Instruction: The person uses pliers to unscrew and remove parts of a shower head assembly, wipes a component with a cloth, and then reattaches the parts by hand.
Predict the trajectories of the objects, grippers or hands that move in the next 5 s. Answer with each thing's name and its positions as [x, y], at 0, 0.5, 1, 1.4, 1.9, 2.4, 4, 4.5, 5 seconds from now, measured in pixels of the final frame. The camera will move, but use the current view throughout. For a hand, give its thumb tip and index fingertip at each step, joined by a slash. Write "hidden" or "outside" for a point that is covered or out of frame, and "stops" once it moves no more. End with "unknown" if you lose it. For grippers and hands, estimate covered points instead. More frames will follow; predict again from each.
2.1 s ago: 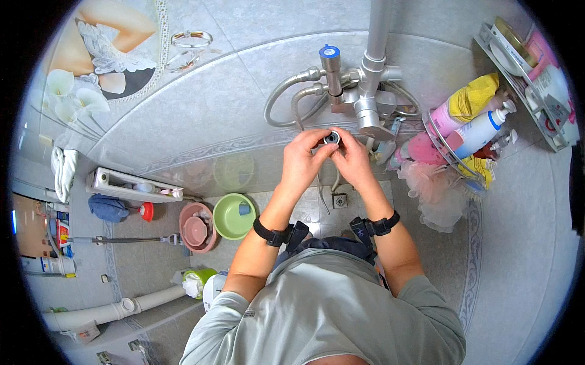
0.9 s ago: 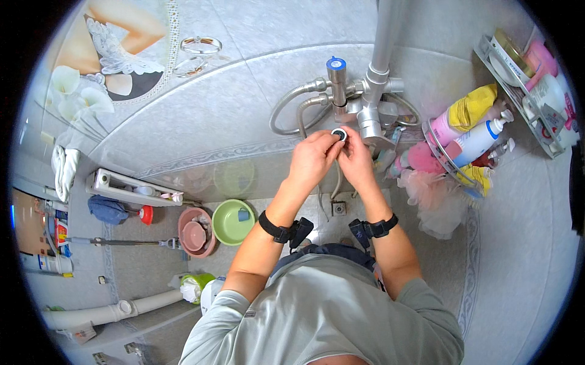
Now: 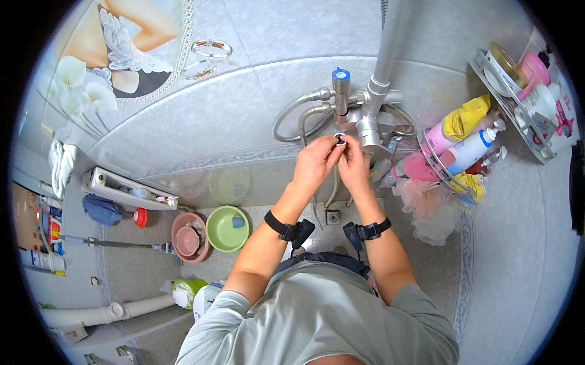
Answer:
black rubber washer: [339, 140] [340, 139] [339, 136] [343, 134] [338, 127] hidden hidden hidden hidden
left hand: [342, 148]/[337, 138] [343, 147]/[338, 137] [342, 144]/[336, 134] [343, 140]/[335, 133] [340, 133]/[331, 123] [346, 131]/[338, 120] [352, 129]/[344, 119] stops
right hand: [338, 148]/[342, 137] [337, 148]/[341, 137] [338, 146]/[342, 134] [339, 143]/[346, 131] [337, 136]/[345, 122] [343, 133]/[349, 119] [354, 131]/[357, 122] [360, 129]/[361, 118] [363, 127]/[362, 118]

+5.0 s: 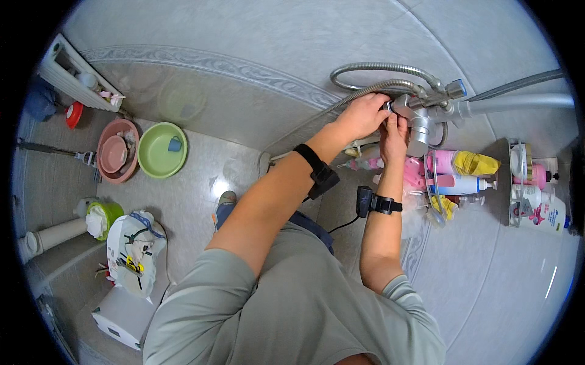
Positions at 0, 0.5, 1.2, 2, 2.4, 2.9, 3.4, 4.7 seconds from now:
white water pipe with chrome nut: [336, 133] [334, 132] [350, 130] [351, 136] stops
left hand: [388, 113]/[389, 97] [389, 109]/[387, 101] [382, 109]/[381, 98] [374, 104]/[373, 92] [376, 101]/[377, 91] [378, 100]/[376, 89] [380, 102]/[379, 90] [382, 100]/[386, 89]
right hand: [392, 115]/[393, 106] [393, 114]/[395, 106] [385, 112]/[390, 105] [378, 107]/[374, 102] [377, 104]/[374, 99] [376, 103]/[375, 95] [376, 102]/[374, 94] [377, 102]/[379, 90]

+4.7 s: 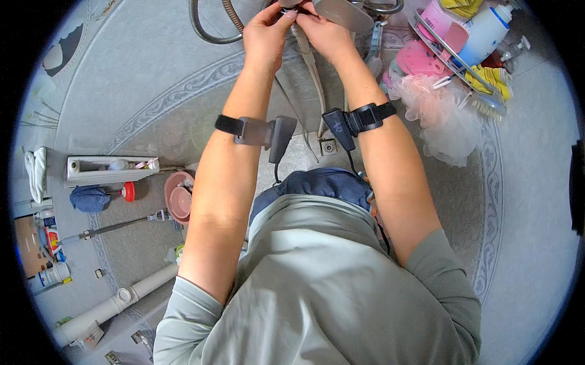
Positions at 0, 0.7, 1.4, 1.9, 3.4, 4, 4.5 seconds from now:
white water pipe with chrome nut: [311, 64] [304, 60] [294, 65] stops
left hand: [293, 11]/[292, 0] [302, 10]/[293, 0] [323, 22]/[312, 13] [327, 20]/[323, 18] [336, 26]/[327, 24] [338, 25]/[327, 23] [336, 26]/[323, 20]
right hand: [297, 17]/[294, 6] [311, 14]/[313, 1] [323, 7]/[328, 2] [327, 8]/[328, 4] [326, 4]/outside [322, 4]/outside [316, 8]/outside

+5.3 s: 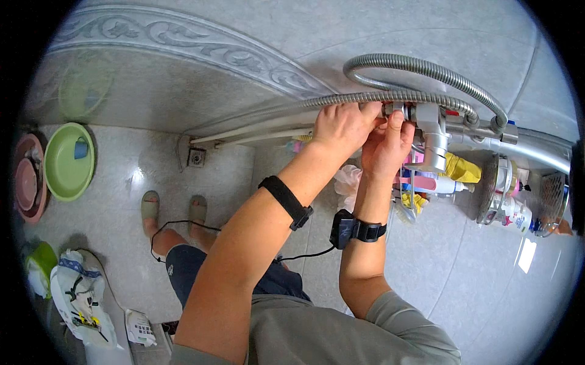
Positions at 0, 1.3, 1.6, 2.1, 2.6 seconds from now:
black rubber washer: hidden [387, 114] [379, 124] [373, 119] [338, 167]
white water pipe with chrome nut: [305, 119] [305, 135] [350, 119] [332, 137] [319, 139]
left hand: [373, 119]/[370, 103] [360, 121]/[356, 105] [354, 130]/[353, 111] [349, 128]/[353, 102] [328, 175]/[321, 159]
right hand: [400, 112]/[397, 110] [383, 114]/[375, 110] [378, 121]/[377, 111] [367, 122]/[374, 106] [328, 166]/[341, 152]

